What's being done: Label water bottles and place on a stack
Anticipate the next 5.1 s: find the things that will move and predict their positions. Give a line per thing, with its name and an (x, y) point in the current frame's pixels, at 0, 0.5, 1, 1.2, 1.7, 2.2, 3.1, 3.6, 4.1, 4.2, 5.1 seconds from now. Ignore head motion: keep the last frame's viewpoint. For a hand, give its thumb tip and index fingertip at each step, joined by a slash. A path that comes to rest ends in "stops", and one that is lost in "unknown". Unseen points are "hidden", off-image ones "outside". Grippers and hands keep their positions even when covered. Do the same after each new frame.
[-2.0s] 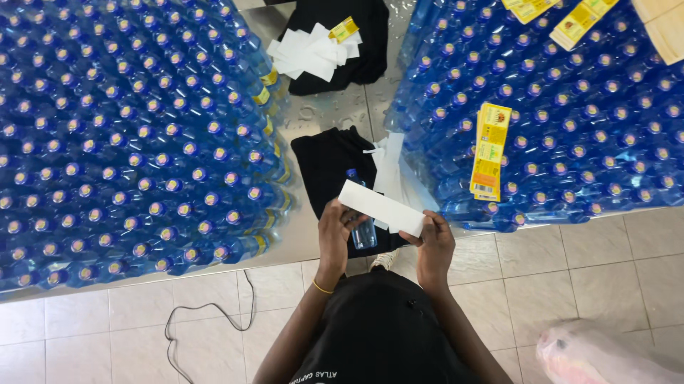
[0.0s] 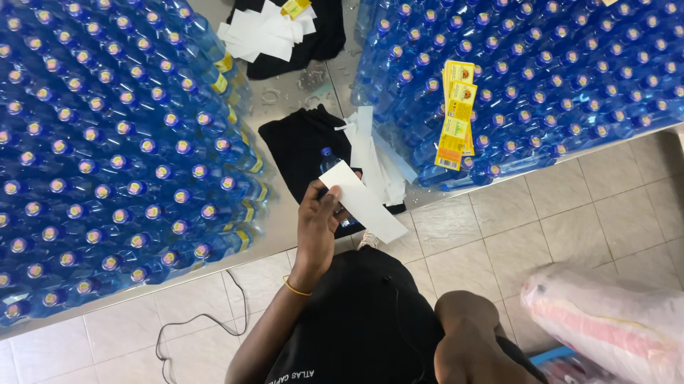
yellow bottle label: (363, 202) (352, 207) (356, 199) (354, 184) (395, 180) (404, 172) (381, 180) (386, 175) (410, 214) (410, 216) (369, 187)
left hand: (337, 190)/(336, 189) (327, 194)/(324, 195) (329, 190)/(330, 190) (316, 179)/(318, 174) (367, 182)/(359, 164) (381, 172)/(380, 165) (373, 180)/(377, 176) (385, 183)/(383, 175) (394, 191)/(388, 177) (395, 192)/(389, 178) (336, 188)/(337, 180)

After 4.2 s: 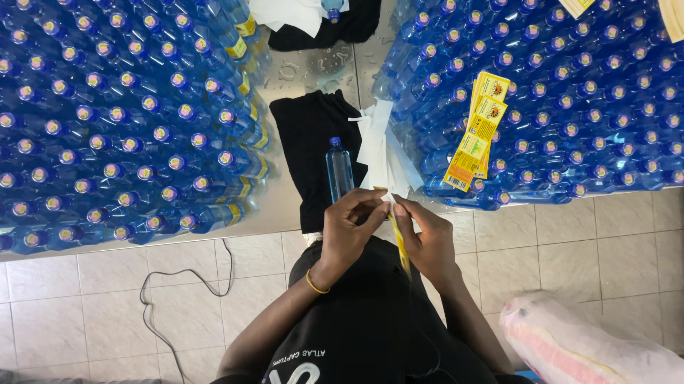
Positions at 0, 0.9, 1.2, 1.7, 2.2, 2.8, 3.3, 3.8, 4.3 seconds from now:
yellow bottle label: (400, 235) (365, 194) (354, 207) (366, 210) (376, 210) (437, 206) (368, 192) (316, 215) (343, 208)
white label backing strip: hidden hidden hidden hidden hidden (378, 165) (385, 152) stops
left hand: (390, 207)/(387, 191) (332, 189)/(335, 180) (331, 184)/(324, 167) (321, 207)/(329, 201) (386, 224)/(380, 192) (361, 134)/(363, 136) (331, 181)/(355, 203) (304, 211)/(310, 211) (335, 210)/(331, 214)
right hand: (397, 207)/(390, 199) (405, 219)/(399, 220) (409, 215)/(407, 203) (394, 194)/(391, 190) (381, 206)/(380, 197) (475, 242)/(472, 234) (376, 232)/(369, 227) (365, 233)/(358, 219) (358, 210)/(360, 209)

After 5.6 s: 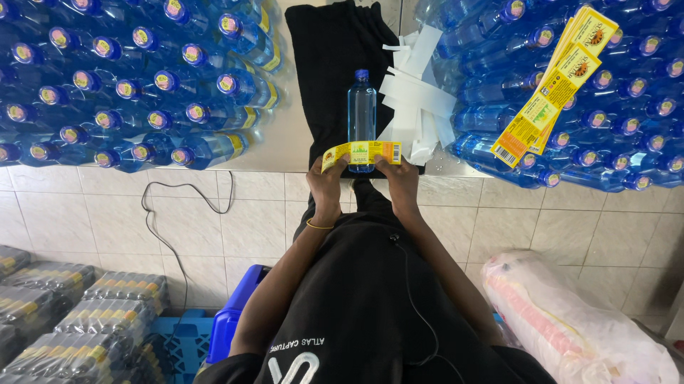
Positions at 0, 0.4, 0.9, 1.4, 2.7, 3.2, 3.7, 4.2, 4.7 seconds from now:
blue water bottle: (361, 119) (361, 119) (356, 120) (296, 175) (323, 153) (262, 162) (237, 146) stops
yellow bottle label: (361, 154) (363, 153) (365, 150) (338, 162) (307, 174) (265, 166) (264, 154) (262, 142) (262, 142)
yellow bottle label: hidden hidden hidden hidden (553, 98) (553, 98) (553, 98) (553, 98) (567, 96)
left hand: (350, 155)/(341, 160) (351, 155)/(342, 156) (353, 147)/(332, 136) (307, 144)/(308, 144) (340, 180)/(310, 140) (292, 168)/(261, 142) (302, 163)/(296, 153) (444, 144)/(454, 128) (486, 52)/outside
right hand: (373, 155)/(377, 155) (370, 157)/(375, 154) (358, 167)/(390, 144) (352, 187)/(367, 152) (307, 168)/(318, 125) (268, 172)/(277, 142) (275, 170)/(282, 136) (489, 146)/(517, 130) (551, 159)/(556, 152)

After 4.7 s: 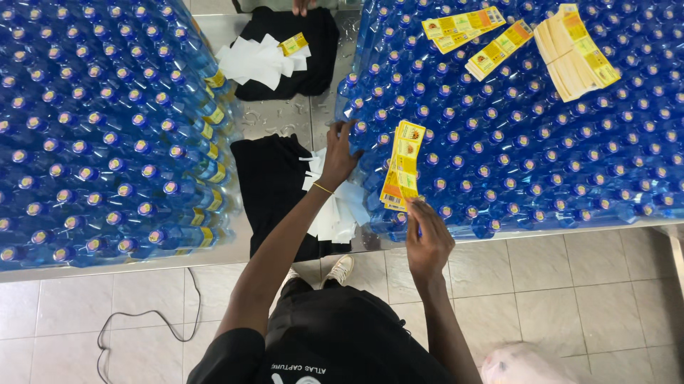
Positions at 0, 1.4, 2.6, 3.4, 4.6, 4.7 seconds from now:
blue water bottle: (353, 137) (291, 239) (288, 221) stops
yellow bottle label: (404, 169) (315, 214) (322, 219) (287, 216) (310, 238) (315, 237)
left hand: (365, 154)/(357, 120) (264, 204)/(289, 200) (313, 218)/(317, 214) (254, 211)/(258, 207) (292, 245)/(290, 226) (305, 248)/(300, 222)
right hand: (411, 212)/(409, 205) (338, 237)/(345, 228) (315, 231)/(311, 208) (343, 251)/(344, 253) (337, 231)/(343, 226) (331, 233)/(335, 229)

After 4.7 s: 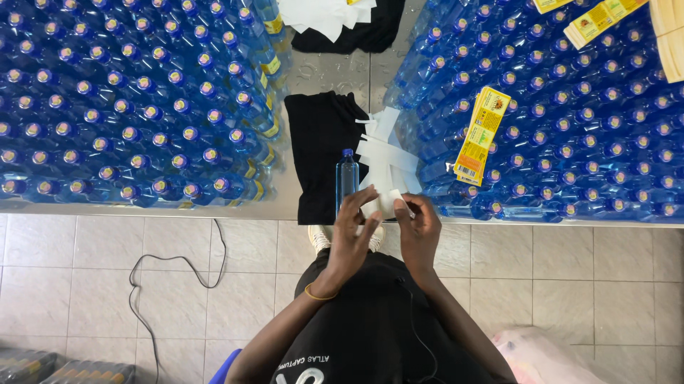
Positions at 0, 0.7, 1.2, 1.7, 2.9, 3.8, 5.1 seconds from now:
yellow bottle label: (383, 204) (387, 216) (477, 220) (385, 197) (320, 203) (356, 216) (350, 218)
left hand: (377, 214)/(371, 187) (371, 200)/(384, 201) (372, 132)/(377, 137) (358, 192)/(380, 199) (329, 213)/(329, 203) (347, 216)/(340, 220) (343, 218)/(328, 218)
right hand: (399, 202)/(401, 198) (382, 211)/(381, 202) (512, 240)/(512, 234) (386, 233)/(380, 224) (328, 219)/(318, 207) (366, 215)/(371, 218) (361, 217)/(367, 219)

